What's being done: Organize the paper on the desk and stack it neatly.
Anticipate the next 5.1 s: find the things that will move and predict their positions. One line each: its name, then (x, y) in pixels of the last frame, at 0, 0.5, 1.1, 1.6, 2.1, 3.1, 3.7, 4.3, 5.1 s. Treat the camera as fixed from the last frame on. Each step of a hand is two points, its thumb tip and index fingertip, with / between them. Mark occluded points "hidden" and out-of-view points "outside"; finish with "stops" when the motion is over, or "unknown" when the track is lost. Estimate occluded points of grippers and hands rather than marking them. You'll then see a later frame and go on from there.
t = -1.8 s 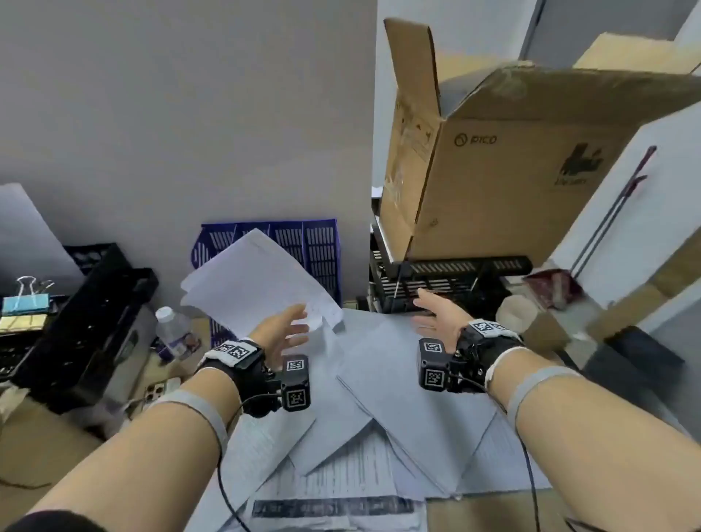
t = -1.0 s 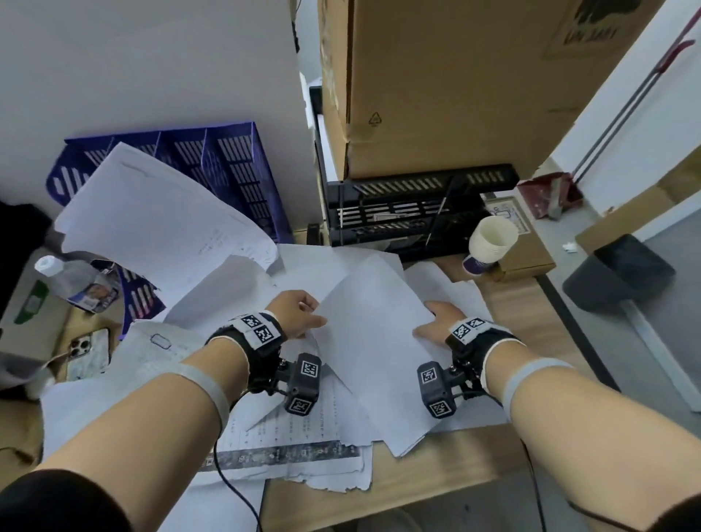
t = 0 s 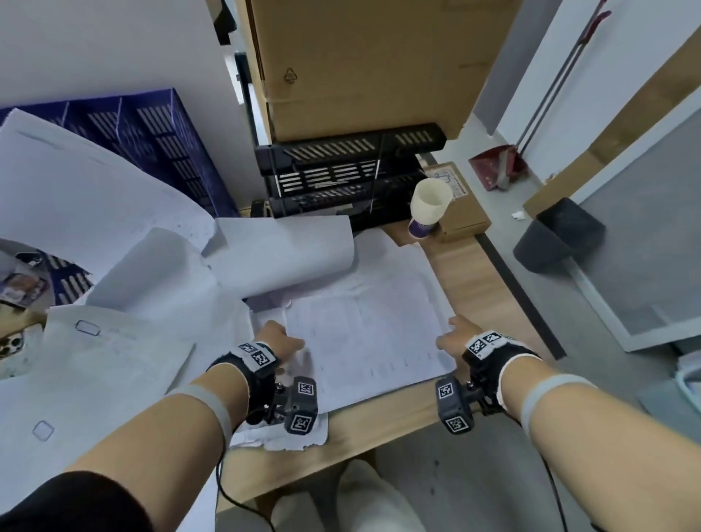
bunch of faintly printed white sheets: (367, 335) (386, 314) (408, 311) (466, 328) (416, 313) (423, 321) (453, 219) (481, 243) (463, 296)
left hand: (303, 345)/(289, 343) (319, 336)/(325, 327) (338, 329)/(327, 320) (402, 321)/(391, 313) (366, 315)/(342, 298) (395, 278)/(404, 278) (422, 220)/(403, 205) (445, 238)/(442, 235) (286, 331)/(269, 315)
right hand: (440, 343)/(450, 320) (454, 314)/(450, 316) (479, 311)/(471, 308) (529, 354)/(525, 341) (471, 283)/(470, 274) (439, 283)/(424, 250) (494, 250)/(497, 237) (534, 264)/(529, 257) (391, 340)/(397, 344)

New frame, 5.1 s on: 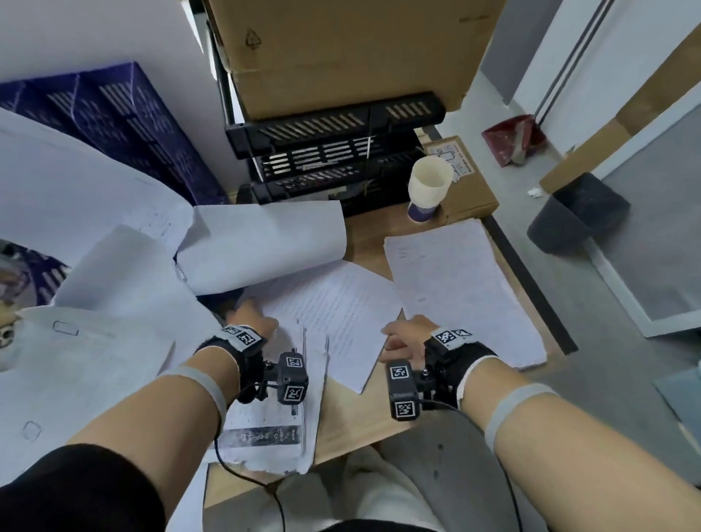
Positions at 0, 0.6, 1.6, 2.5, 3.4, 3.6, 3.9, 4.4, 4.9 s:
white typed document: (334, 313) (327, 302) (433, 271) stops
curled blank white sheet: (263, 245) (263, 245) (263, 245) (230, 251) (144, 265) (132, 243) hidden hidden hidden
white sheets with sparse handwriting: (82, 192) (82, 192) (82, 192) (82, 192) outside outside outside outside outside
left hand: (275, 324)/(260, 307) (260, 320)/(233, 308) (296, 301)/(293, 302) (193, 299)/(188, 283) (147, 290)/(124, 277) (113, 236)/(66, 189) (86, 194)/(100, 209) (136, 247)/(108, 231) (163, 363)/(182, 348)
right hand: (383, 336)/(390, 340) (367, 321)/(362, 300) (403, 338)/(401, 345) (258, 273)/(255, 274) (131, 210)/(131, 221) (58, 163)/(58, 179) outside (205, 242)/(209, 253) (173, 385)/(178, 387)

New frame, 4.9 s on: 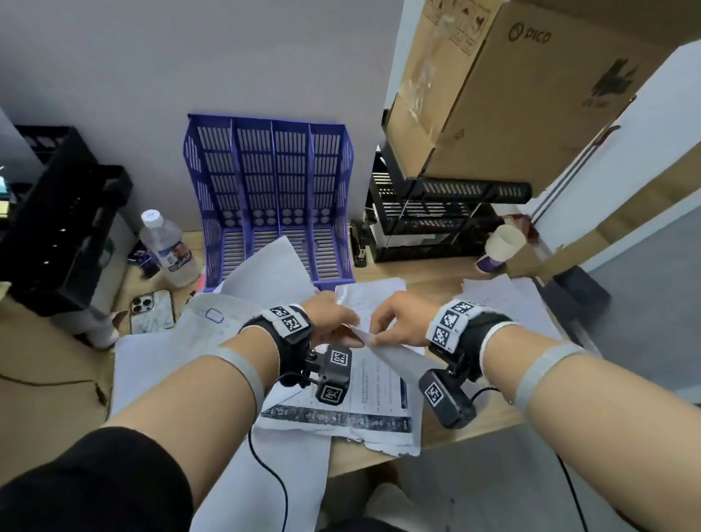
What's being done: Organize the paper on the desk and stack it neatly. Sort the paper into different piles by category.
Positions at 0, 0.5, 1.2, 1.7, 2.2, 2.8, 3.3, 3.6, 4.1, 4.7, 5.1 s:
white sheets with sparse handwriting: (378, 324) (358, 390) (399, 376) (437, 320) (438, 273) (431, 297) (525, 332) (518, 339) (521, 336) (513, 320) (513, 320)
table form with two blue boxes: (203, 335) (203, 335) (203, 335) (203, 335) (203, 335) (203, 335) (203, 335) (203, 335) (203, 335) (203, 335) (225, 374)
left hand: (362, 327)/(361, 323) (309, 398)/(300, 417) (360, 374)/(353, 384) (414, 311)/(409, 307) (419, 261)/(423, 257) (427, 289)/(422, 292) (510, 321)/(502, 322) (508, 340)/(494, 343) (516, 335)/(487, 315) (435, 334)/(432, 328) (321, 345)/(291, 324)
right hand: (372, 344)/(378, 344) (389, 362)/(385, 328) (434, 343)/(429, 343) (466, 298)/(470, 274) (485, 263)/(492, 243) (481, 321)/(479, 322) (572, 328)/(567, 316) (578, 363)/(576, 351) (567, 356)/(558, 344) (497, 328)/(485, 318) (398, 331)/(386, 316)

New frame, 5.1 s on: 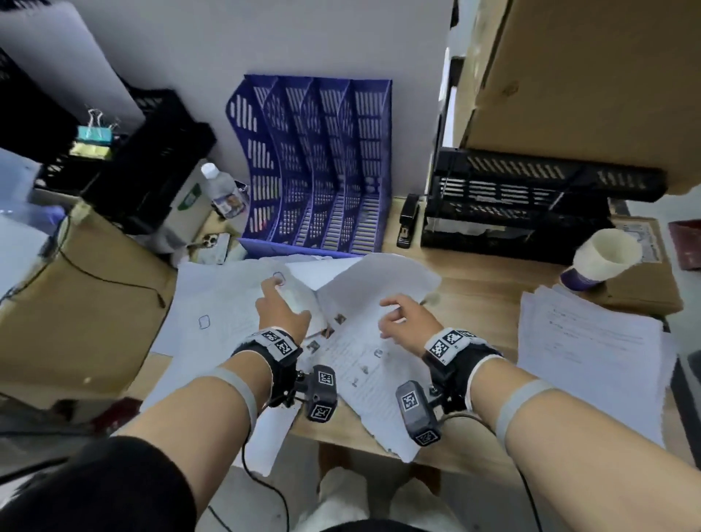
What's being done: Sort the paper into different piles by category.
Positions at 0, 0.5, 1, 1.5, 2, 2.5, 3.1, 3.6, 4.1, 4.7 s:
table form with two blue boxes: (241, 313) (292, 317) (309, 329) (324, 249) (382, 217) (363, 266) (378, 245) (347, 218) (390, 235) (389, 290)
left hand: (304, 313)/(283, 285) (266, 285)/(267, 250) (263, 262)/(253, 269) (243, 183)/(244, 181) (284, 141)/(294, 150) (284, 177)/(287, 183) (287, 201)/(287, 199) (318, 150)/(300, 155) (327, 128)/(317, 138) (319, 234)/(322, 220)
right hand: (383, 324)/(380, 305) (337, 260)/(333, 249) (310, 225)/(333, 190) (250, 173)/(257, 160) (299, 137)/(302, 139) (301, 184)/(309, 183) (301, 154)/(306, 164) (381, 136)/(366, 141) (371, 163)/(381, 175) (411, 278)/(404, 273)

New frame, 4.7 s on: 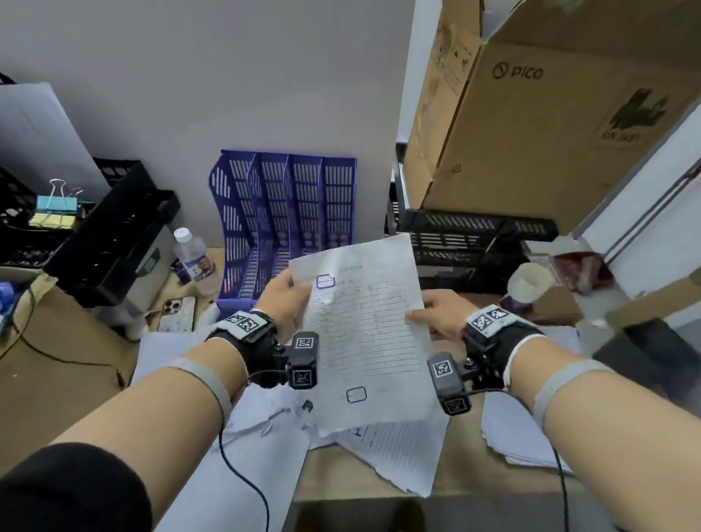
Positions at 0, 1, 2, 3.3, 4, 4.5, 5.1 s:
table form with two blue boxes: (364, 335) (358, 392) (228, 284) (341, 429) (360, 409) (381, 398) (411, 375)
handwritten sheets with torn edges: (263, 406) (244, 375) (110, 258) hidden hidden hidden hidden
densely printed sheet: hidden hidden hidden hidden hidden (234, 395) (278, 416)
left hand: (324, 285)/(323, 273) (222, 395)/(216, 394) (169, 348)/(170, 354) (296, 416)/(291, 416) (255, 461)/(252, 423) (202, 362)/(201, 361) (332, 390)/(320, 376)
right hand: (406, 315)/(399, 311) (370, 370)/(365, 348) (281, 290)/(291, 293) (347, 405)/(363, 392) (377, 379)/(379, 374) (409, 370)/(402, 368) (436, 354)/(437, 348)

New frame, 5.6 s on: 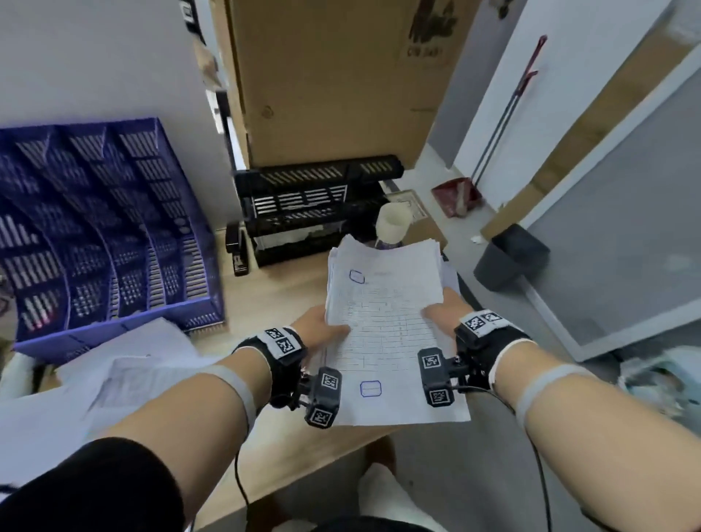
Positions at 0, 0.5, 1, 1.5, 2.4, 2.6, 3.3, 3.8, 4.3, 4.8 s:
table form with two blue boxes: (389, 331) (420, 317) stops
densely printed sheet: (137, 389) (137, 389) (151, 441) (175, 418) (128, 424) stops
printed sheet with black side stripe: (44, 428) (44, 428) (44, 428) (48, 452) (36, 459) (22, 465) outside (119, 445) (232, 408) (223, 385)
plain white sheet: outside outside outside outside outside outside outside outside (120, 483) outside
left hand: (350, 331)/(351, 322) (306, 337)/(304, 332) (101, 480)/(63, 461) (67, 504)/(73, 450) outside/(69, 447) outside/(67, 453) outside (92, 449)/(92, 453) (87, 508)/(20, 492) outside
right hand: (426, 313)/(423, 308) (411, 298)/(410, 296) (233, 420)/(224, 422) (256, 407)/(250, 391) (146, 466)/(146, 459) (138, 474)/(137, 478) (115, 403)/(124, 397) (187, 432)/(190, 423) (281, 402)/(295, 382) (73, 459)/(95, 449)

